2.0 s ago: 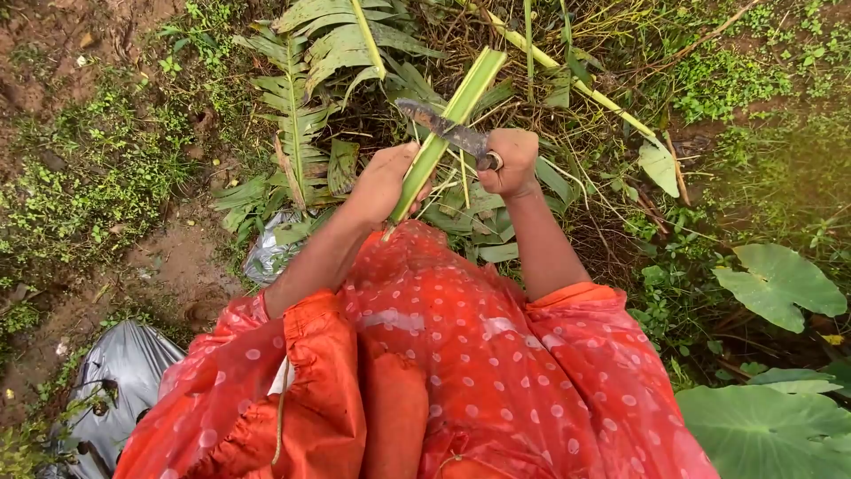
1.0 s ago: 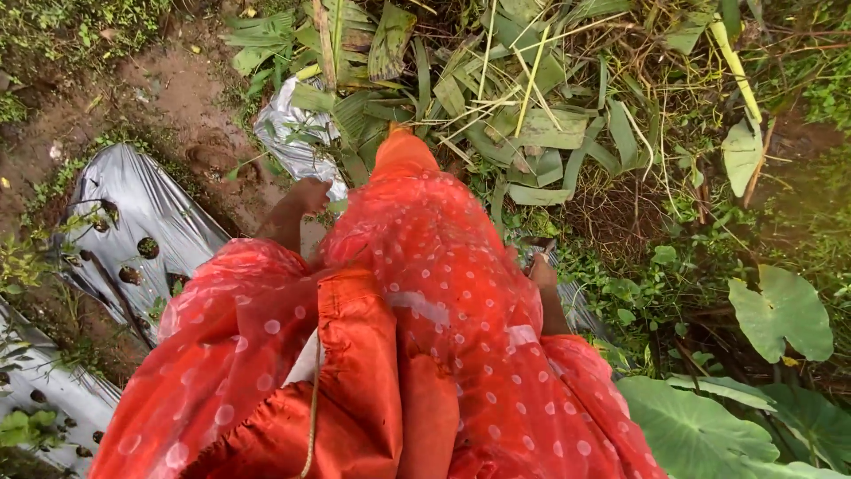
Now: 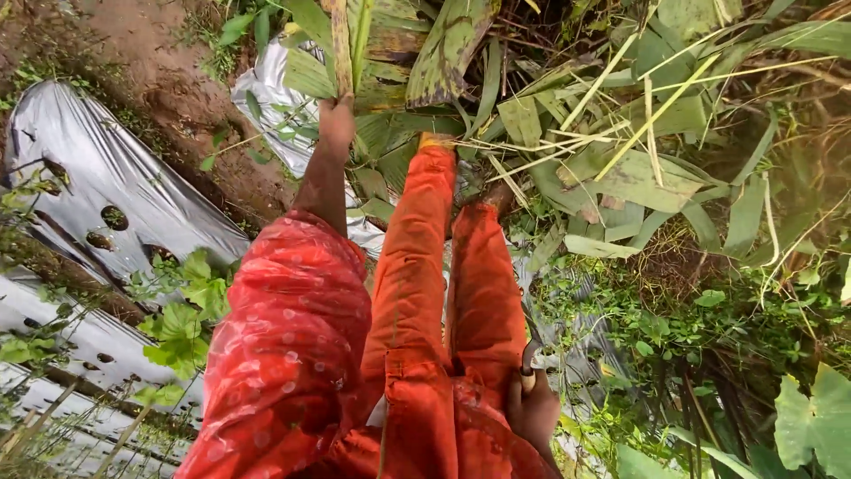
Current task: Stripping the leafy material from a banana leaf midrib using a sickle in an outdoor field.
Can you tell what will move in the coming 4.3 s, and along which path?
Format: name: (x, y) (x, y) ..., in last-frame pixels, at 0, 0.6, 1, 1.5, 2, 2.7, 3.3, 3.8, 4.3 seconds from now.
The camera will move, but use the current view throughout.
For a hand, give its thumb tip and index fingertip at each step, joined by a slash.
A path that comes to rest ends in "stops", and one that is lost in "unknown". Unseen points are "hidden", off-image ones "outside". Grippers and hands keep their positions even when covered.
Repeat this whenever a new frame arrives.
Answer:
sickle: (531, 357) (526, 305) (660, 321) hidden outside outside outside outside outside
torn banana leaf with yellowed edges: (366, 47) outside hidden hidden outside hidden hidden hidden hidden
left hand: (348, 97)/(341, 98) (297, 128)/(264, 125) outside/(47, 335) unknown
right hand: (519, 375)/(521, 386) (515, 327)/(523, 325) (612, 331)/(618, 322) outside outside outside outside outside outside

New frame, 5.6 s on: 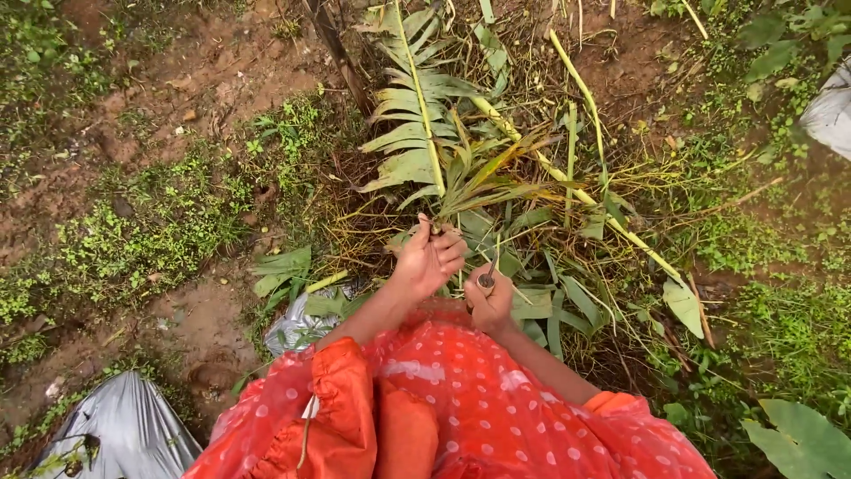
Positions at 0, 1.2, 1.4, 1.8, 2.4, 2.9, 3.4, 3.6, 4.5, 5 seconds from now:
sickle: (492, 266) (481, 237) (474, 240) (495, 219) (502, 219) (597, 219) (467, 244) (461, 248) (467, 249) (476, 254)
torn banana leaf with yellowed edges: (465, 186) (453, 229) (453, 230) (452, 232) (452, 226) (450, 230) (463, 203) stops
left hand: (421, 215)/(441, 235) (453, 250)/(469, 261) (451, 250)/(467, 265) (459, 256)/(460, 274) (462, 255)/(452, 271) (441, 257)/(437, 272) (445, 220)/(452, 238) (445, 224)/(455, 242) (441, 227)/(453, 246) (441, 235)/(453, 251)
right hand: (467, 278)/(469, 292) (467, 264)/(469, 255) (463, 267)/(466, 253) (468, 262)/(477, 256) (470, 256)/(484, 251) (549, 236)/(566, 237) (449, 266)/(458, 271) (446, 268)/(459, 273) (455, 271)/(467, 279) (468, 272)/(468, 287)

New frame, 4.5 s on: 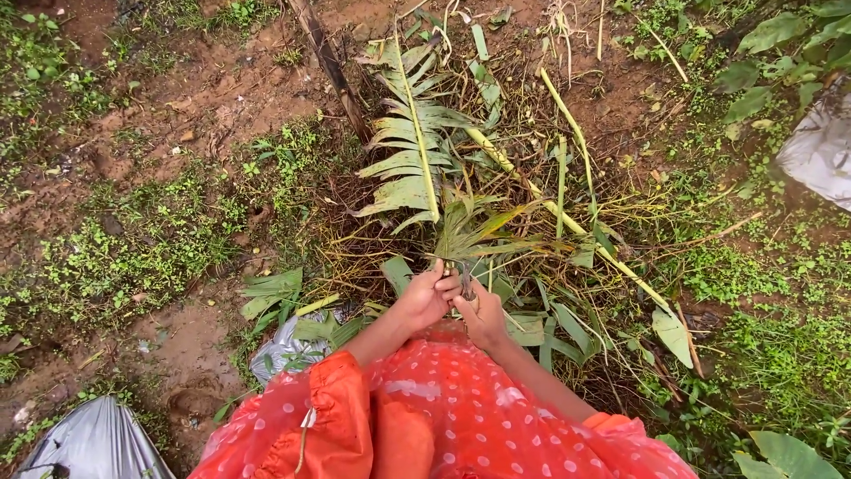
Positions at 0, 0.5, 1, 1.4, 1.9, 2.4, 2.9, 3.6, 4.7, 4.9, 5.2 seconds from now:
torn banana leaf with yellowed edges: (461, 233) (458, 237) (457, 236) (456, 240) (454, 238) (455, 234) (458, 233) (455, 248) (486, 238) (480, 245) (470, 237)
left hand: (439, 256)/(451, 275) (439, 263)/(451, 280) (436, 263)/(451, 276) (440, 264)/(450, 279) (436, 272)/(447, 285) (437, 275)/(442, 286) (442, 276)/(449, 287) (441, 276)/(442, 287) (450, 292)/(453, 302) stops
right hand: (454, 300)/(464, 308) (467, 301)/(466, 317) (476, 295)/(462, 309) (464, 299)/(455, 315) (455, 300)/(455, 320) (455, 295)/(457, 311) (462, 294)/(466, 305) (453, 297)/(460, 307) (448, 294)/(459, 278) (450, 292)/(458, 282) (452, 293)/(458, 288)

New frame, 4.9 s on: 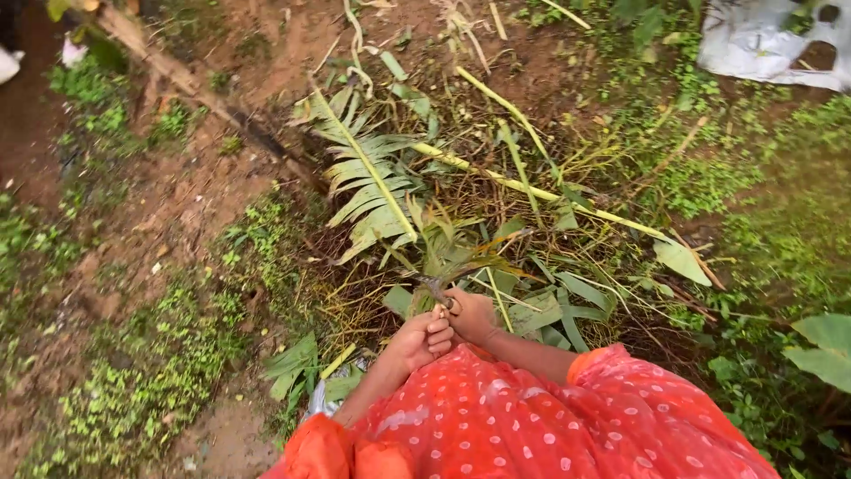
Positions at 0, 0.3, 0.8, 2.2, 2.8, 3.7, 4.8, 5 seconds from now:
sickle: (437, 290) (439, 291) (437, 296) (438, 299) (444, 301) (439, 295) (454, 264) (447, 270)
torn banana leaf with yellowed edges: (445, 253) (435, 249) (433, 252) (428, 243) (448, 240) (431, 242) (422, 259) (427, 266)
left hand: (440, 302)/(447, 311) (439, 302)/(443, 314) (439, 303)/(445, 315) (417, 299)/(425, 305) (419, 300)/(424, 307) (421, 296)/(429, 302) (406, 344)/(409, 361) (415, 356)/(412, 372)
right hand: (440, 306)/(444, 294) (442, 306)/(445, 299) (440, 311)/(445, 302) (435, 320)/(449, 320) (444, 316)/(451, 313) (436, 312)/(449, 314) (462, 298)/(461, 293) (453, 301)/(458, 300)

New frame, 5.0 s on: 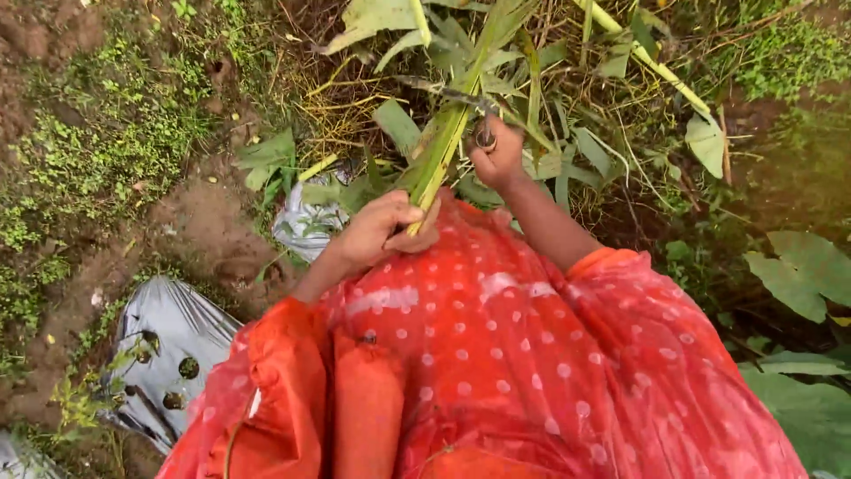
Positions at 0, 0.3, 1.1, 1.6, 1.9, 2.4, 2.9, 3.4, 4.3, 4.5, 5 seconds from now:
sickle: (472, 104) (489, 102) (488, 104) (455, 124) (487, 129) (485, 134) (467, 133) (441, 153) (453, 106) (441, 115) (403, 136)
torn banana leaf with yellowed edges: (463, 104) (461, 107) (471, 89) (462, 100) (485, 126) (484, 136) (447, 147) (423, 139) (392, 106) (386, 107) (353, 149)
left hand: (422, 218)/(415, 233) (405, 206)/(408, 223) (396, 182)/(397, 193) (405, 186)/(403, 206) (391, 197)/(385, 213) (403, 205)/(400, 211) (422, 182)/(421, 194) (428, 174)/(427, 188) (407, 150)/(392, 131) (419, 161)/(385, 133) (418, 158)/(398, 170)
right hand: (469, 147)/(475, 146) (482, 131)/(491, 134) (490, 130)/(501, 126) (461, 149)/(463, 153) (491, 152)/(495, 154) (490, 158)/(497, 158) (442, 164)/(444, 134) (425, 172)/(420, 156) (432, 130)/(442, 116) (424, 139)/(431, 129) (404, 162)/(402, 150)

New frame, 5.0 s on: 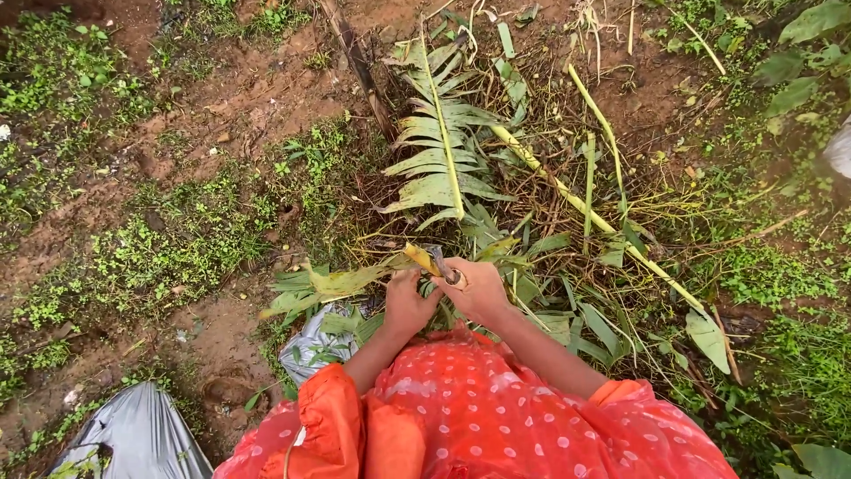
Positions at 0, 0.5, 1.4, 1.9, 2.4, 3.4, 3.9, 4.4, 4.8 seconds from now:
sickle: (440, 261) (450, 259) (467, 251) (454, 228) (432, 220) (441, 241) (448, 249) (558, 325) (554, 341)
torn banana leaf with yellowed edges: (399, 266) (411, 265) (410, 209) (361, 169) (298, 131) (245, 146) (249, 179) (262, 175) (252, 167)
left hand: (445, 284)/(428, 291) (452, 281)/(441, 298) (440, 220)/(437, 217) (408, 187)/(404, 199) (336, 143)/(325, 140) (279, 158)/(264, 152) (257, 172)/(245, 161) (12, 202)/(60, 214) (74, 181)/(38, 171)
right hand: (437, 280)/(437, 271) (445, 281)/(448, 275) (462, 271)/(458, 281) (444, 253)/(450, 263) (424, 245)/(430, 251) (436, 263)/(441, 268) (444, 267)/(447, 282) (552, 329)/(565, 312) (546, 342)/(544, 366)

